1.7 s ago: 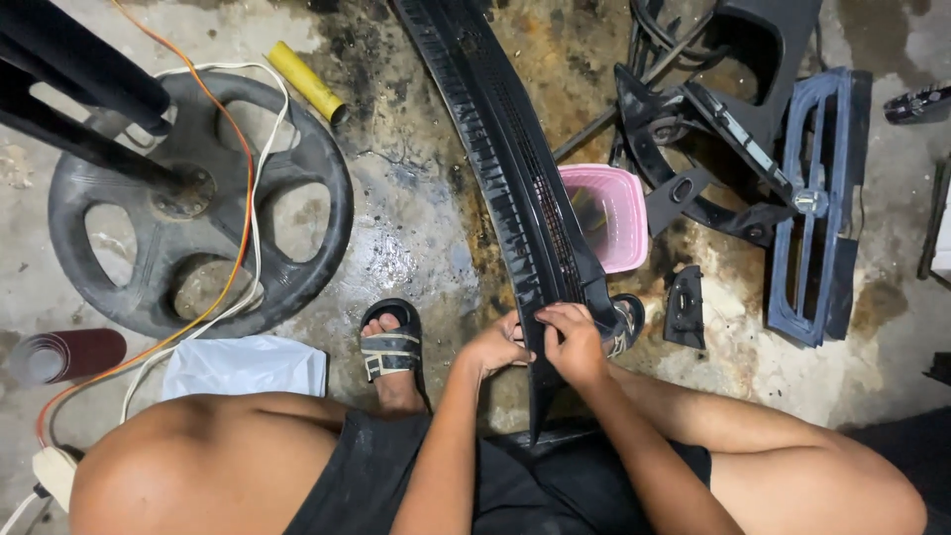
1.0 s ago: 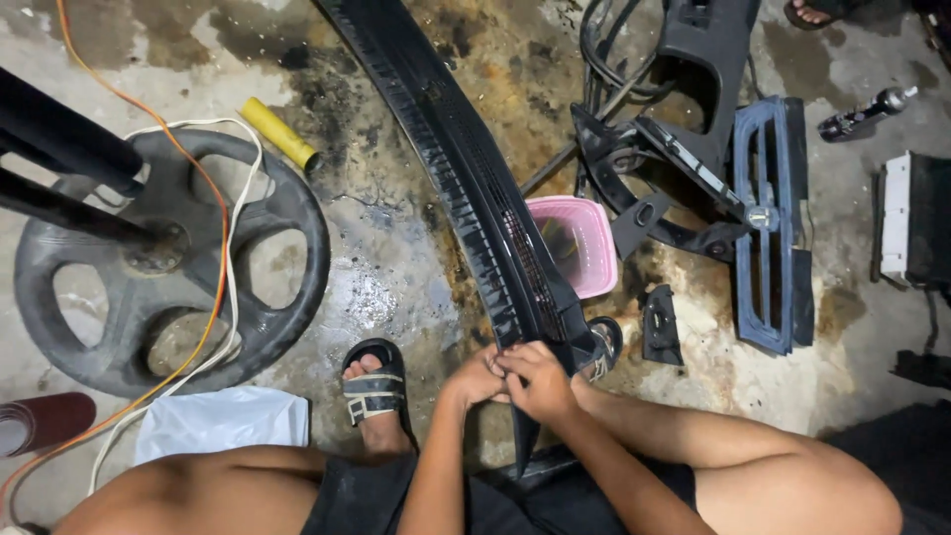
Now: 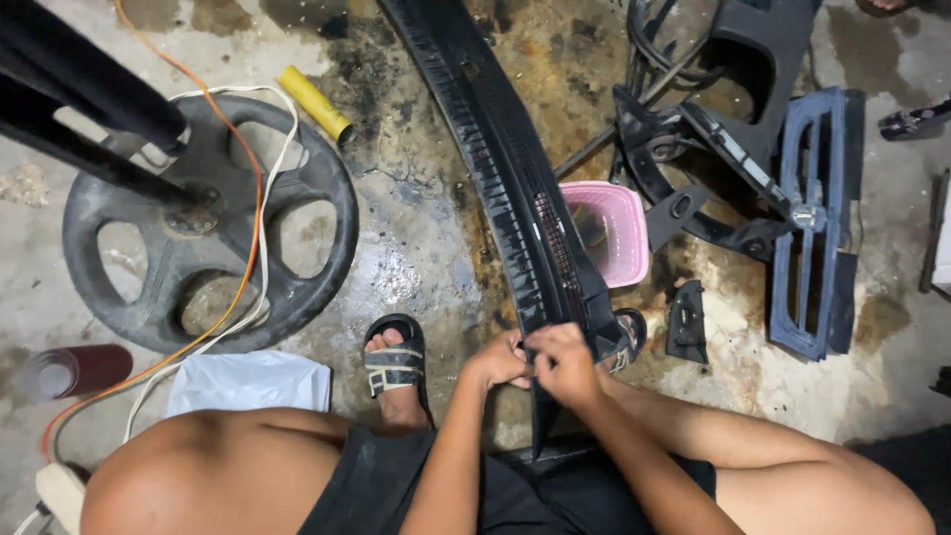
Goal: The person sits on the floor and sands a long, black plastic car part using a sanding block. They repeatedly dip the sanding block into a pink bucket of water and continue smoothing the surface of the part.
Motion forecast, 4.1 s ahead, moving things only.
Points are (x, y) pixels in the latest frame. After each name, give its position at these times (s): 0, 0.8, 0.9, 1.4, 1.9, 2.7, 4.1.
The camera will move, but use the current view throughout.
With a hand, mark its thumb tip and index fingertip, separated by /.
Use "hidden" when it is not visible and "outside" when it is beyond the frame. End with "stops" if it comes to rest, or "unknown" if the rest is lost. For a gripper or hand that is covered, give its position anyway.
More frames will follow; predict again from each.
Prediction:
long black plastic car cowl panel: (493, 149) (492, 126) (487, 125) (491, 130) (486, 135) stops
reddish-brown sandpaper pad: hidden (610, 246) (606, 244) (607, 247) (551, 327) hidden hidden
left hand: (537, 376)/(538, 344) (544, 328)/(536, 316) (545, 326)/(537, 315) (548, 327)/(532, 305) (526, 321)/(529, 311) stops
right hand: (542, 352)/(525, 346) (607, 249)/(606, 238) (602, 246)/(600, 236) (608, 239)/(606, 233) (557, 335)/(546, 322) (538, 353)/(520, 345) (545, 348)/(532, 339)

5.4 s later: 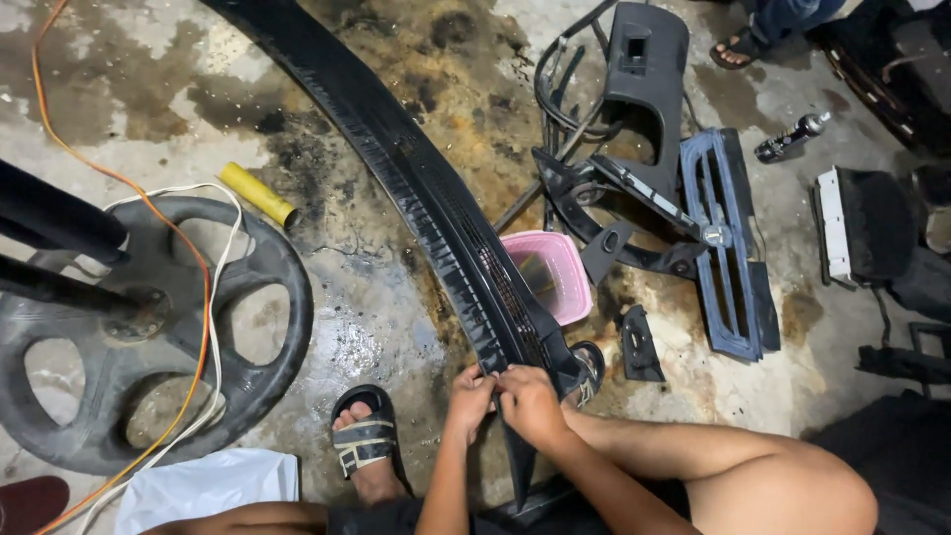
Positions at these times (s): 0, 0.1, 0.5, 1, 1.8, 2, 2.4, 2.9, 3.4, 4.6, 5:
reddish-brown sandpaper pad: hidden hidden hidden hidden hidden hidden (526, 363) (572, 314) (554, 291) hidden hidden
right hand: (510, 393)/(496, 381) (502, 406)/(490, 397) (506, 399)/(496, 391) (509, 392)/(499, 380) (514, 384)/(502, 371) (509, 392)/(497, 388) (529, 363)/(517, 354) (567, 316)/(567, 303) (558, 296)/(544, 286) (524, 371)/(512, 357) (514, 380)/(496, 366)

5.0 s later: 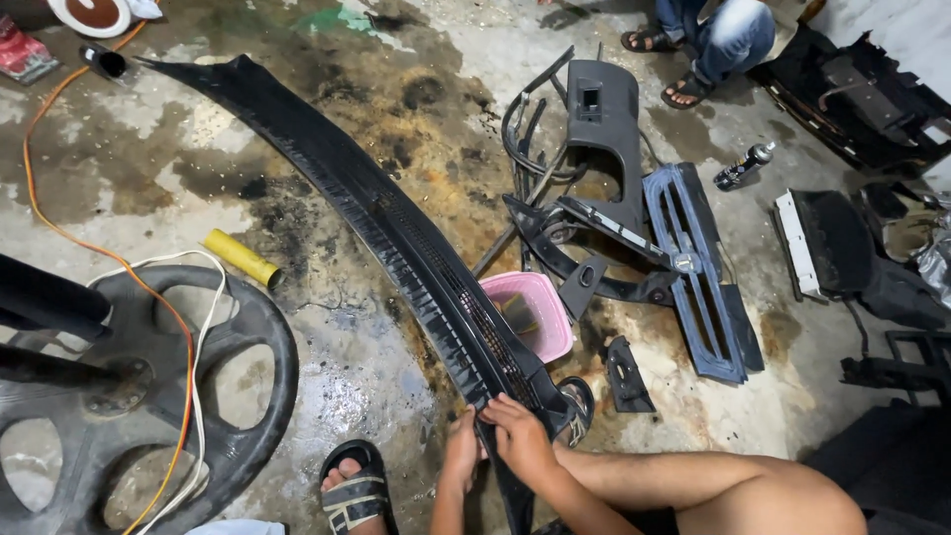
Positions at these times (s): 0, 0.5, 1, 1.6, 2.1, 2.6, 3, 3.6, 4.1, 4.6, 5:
long black plastic car cowl panel: (391, 235) (407, 256) stops
right hand: (502, 424)/(483, 412) (501, 422)/(485, 417) (498, 419)/(481, 415) (488, 442)/(469, 438) (485, 442)/(467, 437) (492, 436)/(471, 433) (497, 425)/(479, 420) (489, 432)/(472, 433) (496, 422)/(479, 423) (502, 416)/(483, 416) (488, 437)/(467, 435)

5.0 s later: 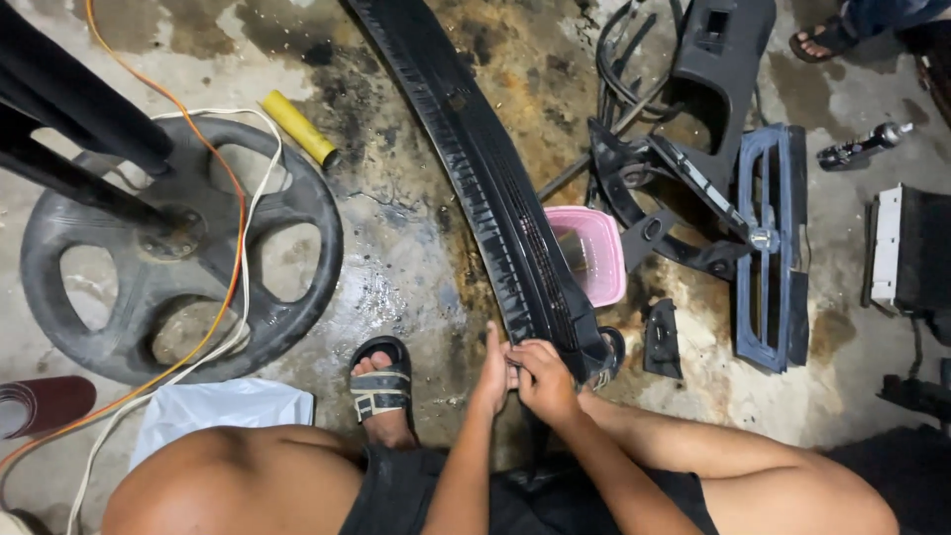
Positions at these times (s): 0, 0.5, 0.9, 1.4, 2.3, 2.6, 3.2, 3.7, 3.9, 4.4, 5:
reddish-brown sandpaper pad: hidden hidden (610, 281) (593, 264) (608, 299) (591, 318) (563, 342) (561, 348) (560, 352) (559, 353) (556, 359)
left hand: (492, 324)/(529, 342) (494, 333)/(523, 350) (510, 322)/(535, 343) (511, 317)/(525, 332) (520, 322)/(537, 342) (509, 326)/(522, 335) (554, 332)/(555, 329) (555, 345)/(554, 335) (550, 337)/(558, 340) (549, 339)/(550, 332) (547, 345)/(544, 324)
right hand: (526, 364)/(506, 358) (529, 364)/(510, 363) (612, 277)/(613, 270) (588, 267)/(590, 253) (612, 299)/(608, 286) (595, 313)/(593, 303) (568, 350)/(577, 329) (560, 348)/(566, 356) (558, 351)/(573, 364) (560, 340)/(588, 363) (560, 343)/(553, 345)

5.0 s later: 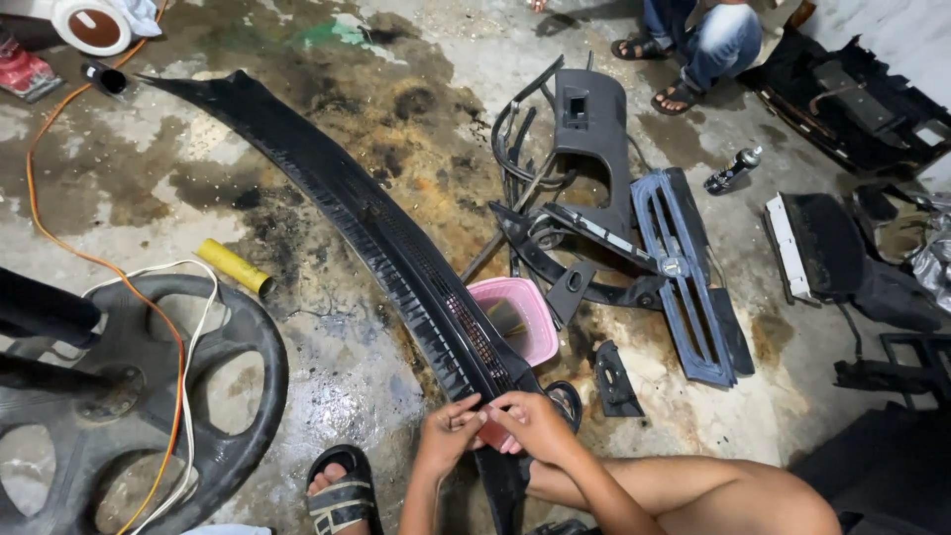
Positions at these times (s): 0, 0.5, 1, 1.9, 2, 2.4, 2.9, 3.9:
reddish-brown sandpaper pad: (493, 428) (490, 421) (504, 418) (516, 419) (520, 412) (511, 412) (509, 411) (503, 404)
left hand: (485, 417)/(481, 397) (480, 407)/(480, 398) (496, 418)/(499, 403) (500, 411)/(497, 419) (500, 409)/(497, 419) (500, 414)/(493, 389) stops
right hand: (489, 412)/(486, 415) (485, 417)/(487, 403) (503, 411)/(496, 401) (515, 412)/(508, 404) (520, 405)/(512, 398) (514, 403)/(507, 389) (515, 404)/(504, 385) (509, 390)/(505, 387)

